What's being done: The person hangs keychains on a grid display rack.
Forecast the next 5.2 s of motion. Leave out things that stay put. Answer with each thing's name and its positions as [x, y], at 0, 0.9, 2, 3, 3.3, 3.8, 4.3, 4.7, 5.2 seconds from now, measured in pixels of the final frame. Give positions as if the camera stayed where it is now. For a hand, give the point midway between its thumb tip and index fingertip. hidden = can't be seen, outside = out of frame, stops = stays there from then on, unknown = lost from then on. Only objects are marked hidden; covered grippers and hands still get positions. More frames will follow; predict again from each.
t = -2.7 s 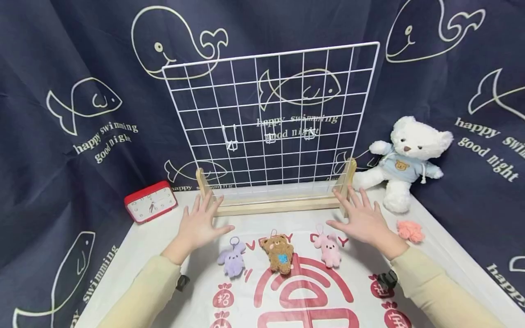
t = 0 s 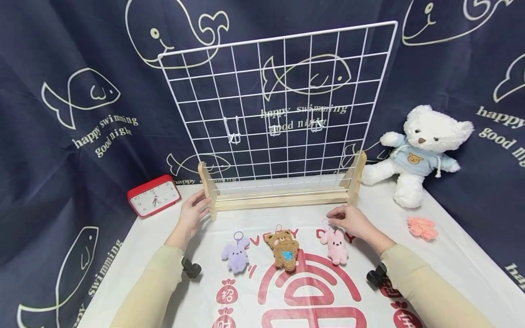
pink bunny keychain: [336, 246] [336, 246] [338, 246] [326, 218] [323, 212] [321, 197] [320, 180] [319, 173] [318, 166]
right hand: [333, 220] [332, 221] [332, 213] [331, 192] [331, 184] [329, 168] [330, 152] [331, 141] [331, 130]

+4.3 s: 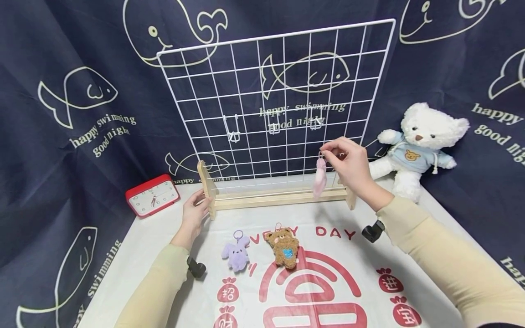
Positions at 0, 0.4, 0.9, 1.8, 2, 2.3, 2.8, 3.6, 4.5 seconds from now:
pink bunny keychain: [320, 178] [319, 171] [318, 163] [320, 153] [319, 154] [320, 152] [315, 154] stops
right hand: [329, 150] [330, 139] [331, 128] [330, 116] [330, 115] [329, 115] [326, 116] [332, 123] [319, 163]

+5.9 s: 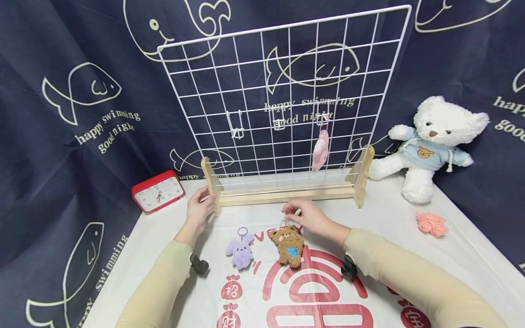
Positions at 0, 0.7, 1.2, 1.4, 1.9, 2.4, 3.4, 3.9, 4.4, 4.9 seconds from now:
brown bear keychain: [289, 246] [288, 246] [289, 246] [289, 246] [288, 246] [289, 245] [291, 239] [287, 227] [281, 207] [282, 196]
right hand: [290, 215] [286, 221] [287, 221] [287, 222] [288, 220] [288, 215] [288, 205] [286, 196] [286, 184] [286, 171]

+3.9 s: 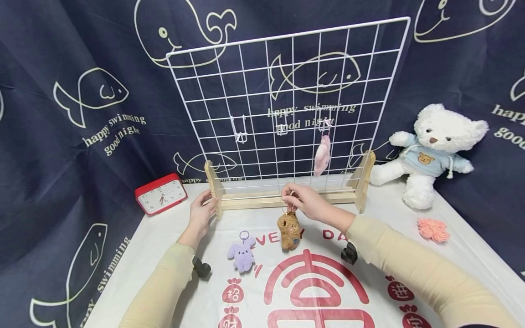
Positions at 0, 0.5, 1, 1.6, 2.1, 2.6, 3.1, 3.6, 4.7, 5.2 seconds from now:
brown bear keychain: [289, 231] [283, 210] [284, 199] [287, 186] [285, 177] [285, 168] [283, 165] [282, 164] [281, 160] [282, 159]
right hand: [288, 200] [288, 187] [289, 174] [291, 158] [291, 146] [292, 134] [289, 129] [288, 128] [289, 123] [293, 126]

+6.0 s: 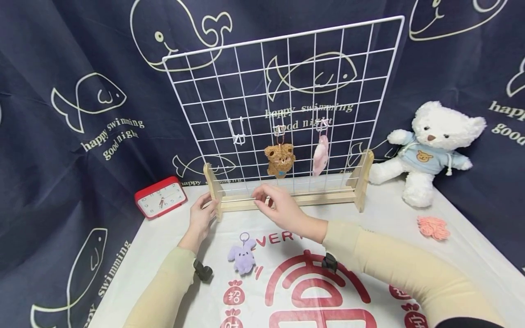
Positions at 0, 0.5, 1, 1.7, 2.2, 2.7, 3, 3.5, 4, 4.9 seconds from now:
purple bunny keychain: [243, 258] [243, 258] [243, 258] [243, 258] [243, 258] [242, 258] [243, 258] [243, 258] [245, 236] [239, 212]
right hand: [259, 200] [252, 223] [248, 232] [246, 236] [246, 237] [246, 237] [244, 234] [242, 232] [242, 221] [236, 190]

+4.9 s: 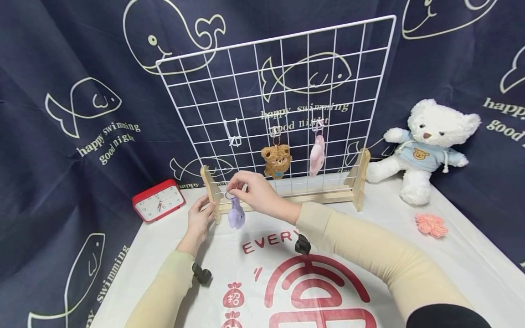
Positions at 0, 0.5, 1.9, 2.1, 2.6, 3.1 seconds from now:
purple bunny keychain: [236, 214] [236, 198] [237, 169] [237, 170] [238, 168] [238, 163]
right hand: [233, 191] [235, 173] [236, 140] [237, 141] [239, 140] [241, 138]

